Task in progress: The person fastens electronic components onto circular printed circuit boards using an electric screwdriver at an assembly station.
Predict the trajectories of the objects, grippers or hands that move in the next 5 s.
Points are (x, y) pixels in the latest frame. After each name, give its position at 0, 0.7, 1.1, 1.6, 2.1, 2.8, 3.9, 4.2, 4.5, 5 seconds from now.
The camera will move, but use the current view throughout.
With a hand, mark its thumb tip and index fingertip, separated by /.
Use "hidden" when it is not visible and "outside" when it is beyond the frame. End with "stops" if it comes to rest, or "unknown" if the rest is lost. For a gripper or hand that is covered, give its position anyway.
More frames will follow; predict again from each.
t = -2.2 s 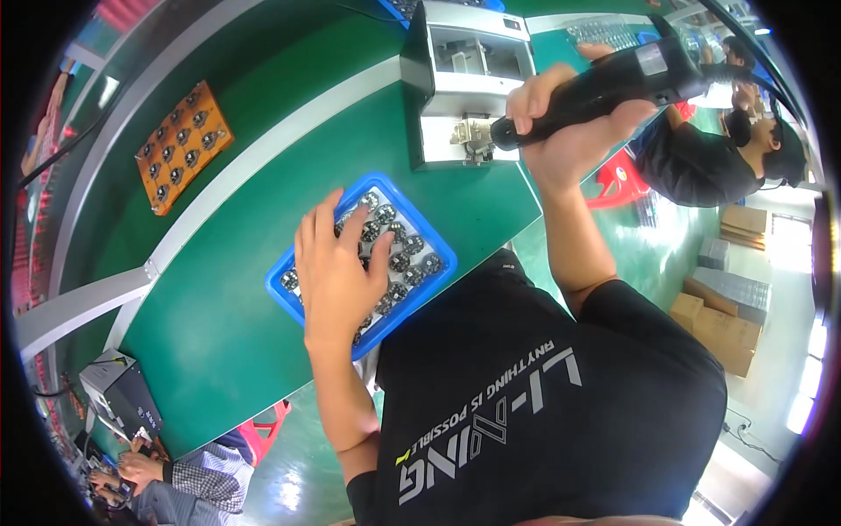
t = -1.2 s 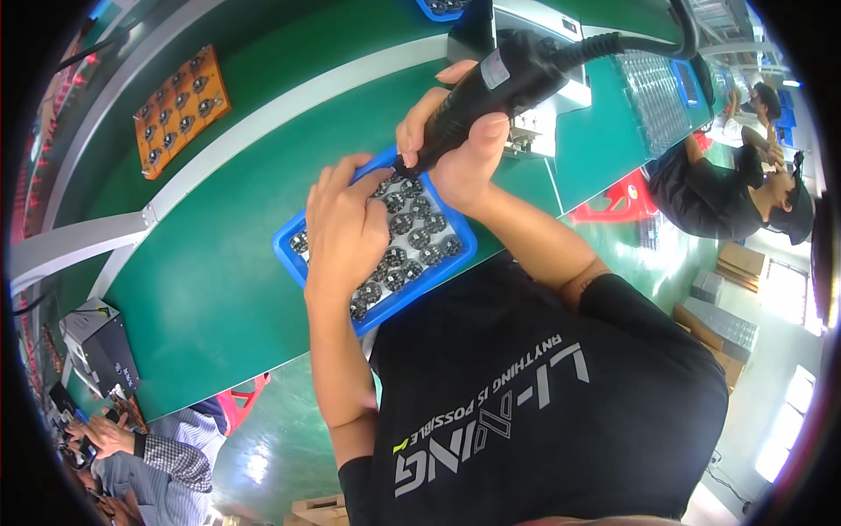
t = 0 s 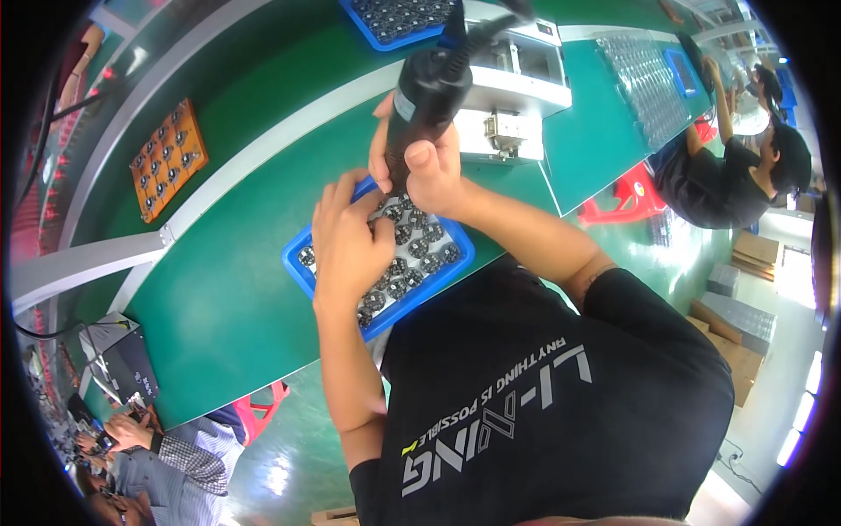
black electric screwdriver: (423, 108) (629, 110) (643, 113) (649, 85) (557, 82) (522, 71) (663, 86) (633, 90) (592, 81) (575, 86)
left hand: (375, 220)/(384, 199) (400, 198)/(393, 191) (412, 195)/(408, 190) (424, 186)/(420, 184) (446, 174)/(440, 171) (468, 167)/(461, 164) (483, 170)/(480, 155) (491, 172)/(491, 151) (499, 171)/(498, 150) (511, 157)/(506, 148)
right hand: (418, 151)/(378, 109) (674, 139)/(604, 61) (683, 145)/(621, 71) (677, 105)/(619, 56) (594, 103)/(515, 58) (539, 94)/(482, 71) (693, 104)/(640, 65) (670, 112)/(602, 57) (618, 102)/(550, 67) (596, 115)/(534, 82)

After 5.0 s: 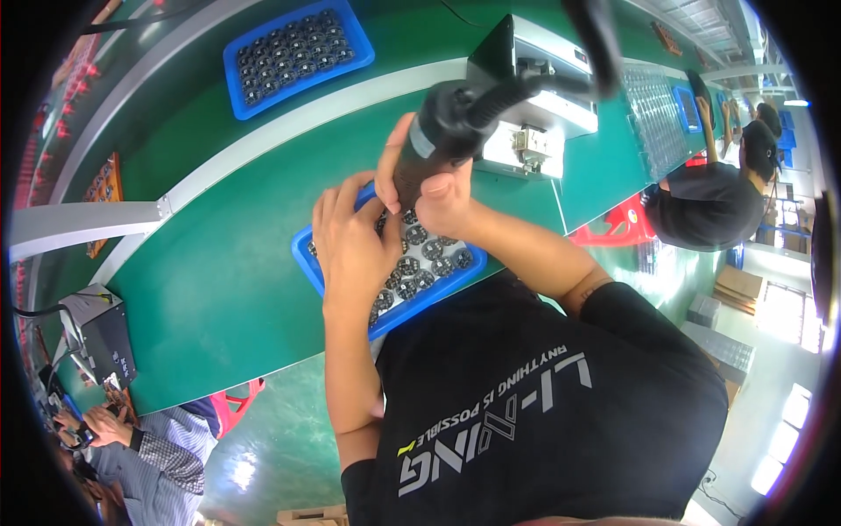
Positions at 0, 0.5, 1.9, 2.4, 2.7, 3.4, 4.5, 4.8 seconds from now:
black electric screwdriver: (434, 138) (538, 121) (525, 133) (522, 135) (522, 122) (689, 141) (580, 107) (575, 116)
left hand: (390, 215)/(387, 204) (400, 207)/(393, 199) (417, 216)/(412, 204) (430, 203)/(426, 198) (439, 199)/(433, 196) (440, 210)/(443, 195) (466, 206)/(468, 181) (486, 194)/(482, 181)
right hand: (442, 189)/(389, 133) (586, 148)/(516, 71) (552, 164)/(485, 98) (544, 171)/(485, 101) (537, 161)/(478, 103) (719, 171)/(674, 99) (609, 136)/(535, 87) (596, 145)/(526, 102)

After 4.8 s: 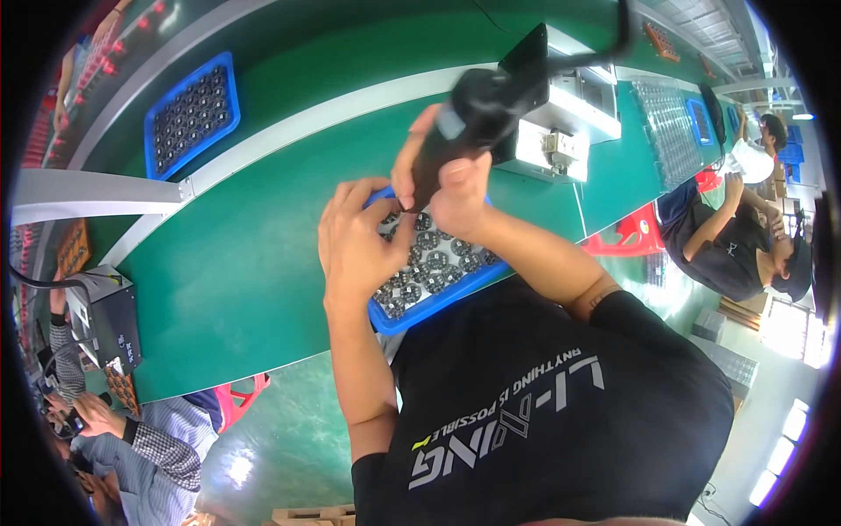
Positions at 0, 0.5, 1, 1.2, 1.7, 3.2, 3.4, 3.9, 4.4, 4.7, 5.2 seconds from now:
black electric screwdriver: (456, 134) (468, 119) (670, 141) (664, 141) (565, 134) (589, 118) (686, 141) (679, 143) (612, 134) (516, 129) (498, 139)
left hand: (402, 220)/(398, 207) (404, 211)/(402, 204) (369, 218)/(370, 211) (376, 220)/(376, 213) (402, 217)/(399, 212) (433, 209)/(428, 207) (431, 210)/(427, 209) (423, 209)/(419, 207) (406, 220)/(412, 205) (412, 227)/(417, 204) (421, 220)/(418, 204)
right hand: (462, 169)/(414, 125) (479, 153)/(422, 101) (708, 172)/(660, 104) (692, 163)/(649, 106) (601, 169)/(520, 102) (623, 155)/(554, 70) (718, 174)/(674, 100) (709, 170)/(667, 111) (650, 163)/(574, 100) (544, 160)/(471, 110) (520, 179)/(455, 124)

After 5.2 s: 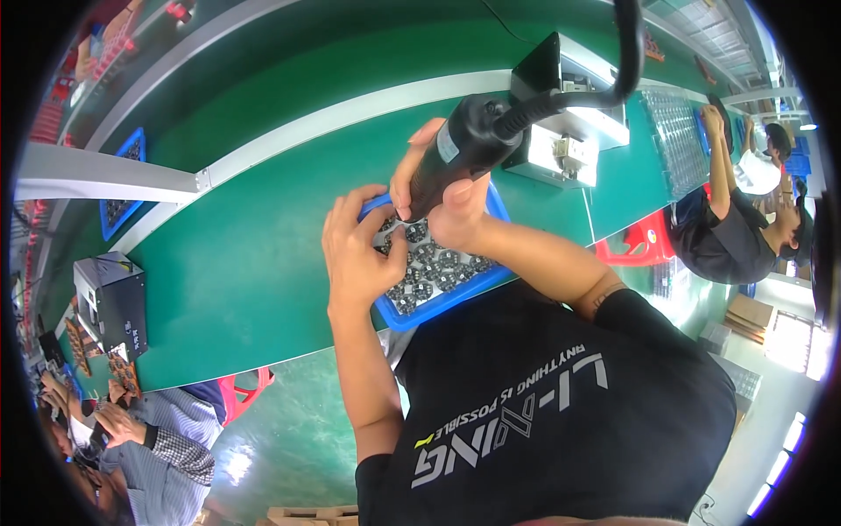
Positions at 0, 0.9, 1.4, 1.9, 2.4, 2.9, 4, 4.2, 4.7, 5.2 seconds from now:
black electric screwdriver: (453, 151) (468, 120) (667, 153) (592, 139) (419, 164) (397, 180) (563, 117) (658, 149) (616, 139) (378, 159)
left hand: (396, 231)/(393, 215) (390, 225)/(383, 217) (374, 221)/(368, 207) (356, 235)/(358, 217) (371, 233)/(366, 228) (367, 232)/(363, 228) (355, 231)/(353, 228) (354, 231)/(351, 229) (348, 233)/(345, 229) (349, 247)/(341, 228)
right hand: (467, 193)/(416, 137) (488, 167)/(421, 97) (707, 185)/(656, 114) (636, 170)/(553, 107) (432, 205)/(385, 136) (397, 228)/(366, 155) (638, 163)/(529, 50) (705, 188)/(647, 97) (664, 158)/(599, 106) (398, 193)/(346, 140)

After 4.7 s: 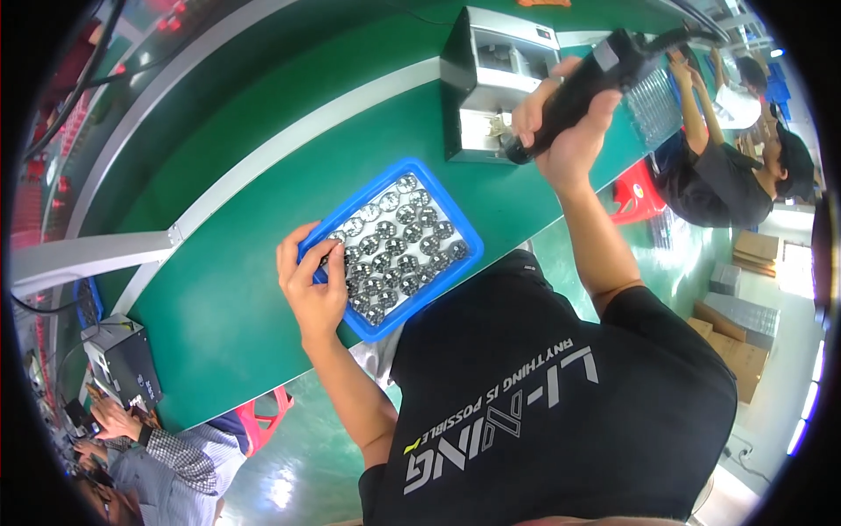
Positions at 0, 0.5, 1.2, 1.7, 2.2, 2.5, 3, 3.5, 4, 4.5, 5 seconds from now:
black electric screwdriver: (578, 95) (344, 164) (295, 194) (455, 113) (597, 88) (545, 103) (296, 202) (287, 210) (252, 215) (554, 89) (578, 92)
left hand: (336, 248)/(333, 244) (339, 261)/(328, 244) (332, 252)/(324, 246) (331, 252)/(323, 242) (308, 262)/(299, 251) (309, 268)/(297, 257) (316, 262)/(309, 260) (311, 262)/(304, 260) (311, 263)/(305, 261) (303, 265)/(299, 263) (293, 267)/(301, 262)
right hand: (630, 101)/(554, 67) (367, 190)/(312, 153) (300, 245)/(276, 208) (501, 143)/(402, 71) (640, 103)/(578, 59) (598, 102)/(520, 70) (308, 244)/(273, 179) (290, 257)/(266, 196) (255, 261)/(234, 213) (600, 111)/(527, 44) (616, 106)/(559, 65)

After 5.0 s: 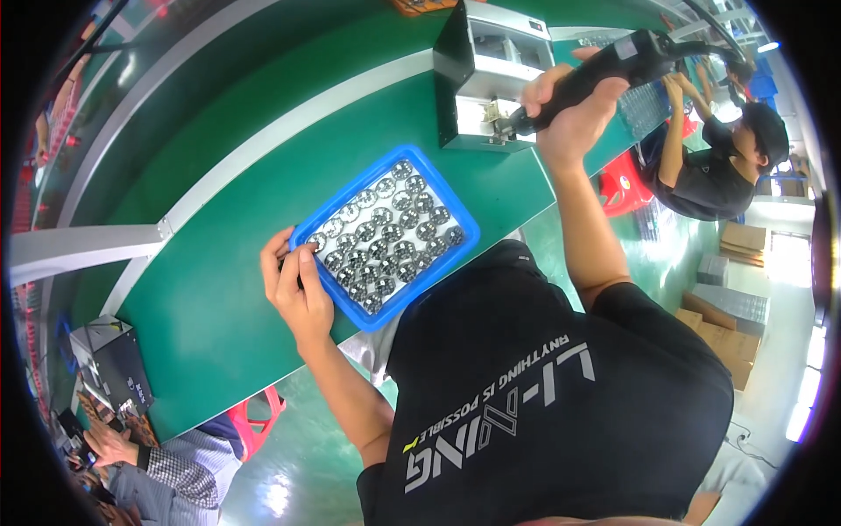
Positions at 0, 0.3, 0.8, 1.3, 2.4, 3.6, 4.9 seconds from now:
black electric screwdriver: (594, 76) (483, 110) (294, 172) (280, 189) (435, 88) (535, 115) (542, 123)
blue tray of round circuit boards: (385, 235) (385, 235) (385, 235) (385, 235) (385, 235) (298, 211) (186, 128)
left hand: (304, 250)/(312, 246) (290, 258)/(308, 244) (292, 261)/(306, 242) (298, 264)/(307, 248) (297, 266)/(282, 248) (246, 325)/(195, 312) (180, 169)/(173, 163)
right hand: (630, 87)/(574, 52) (545, 119)/(441, 79) (304, 207)/(266, 170) (289, 223)/(258, 185) (488, 60)/(404, 43) (582, 105)/(526, 80) (565, 113)/(519, 100)

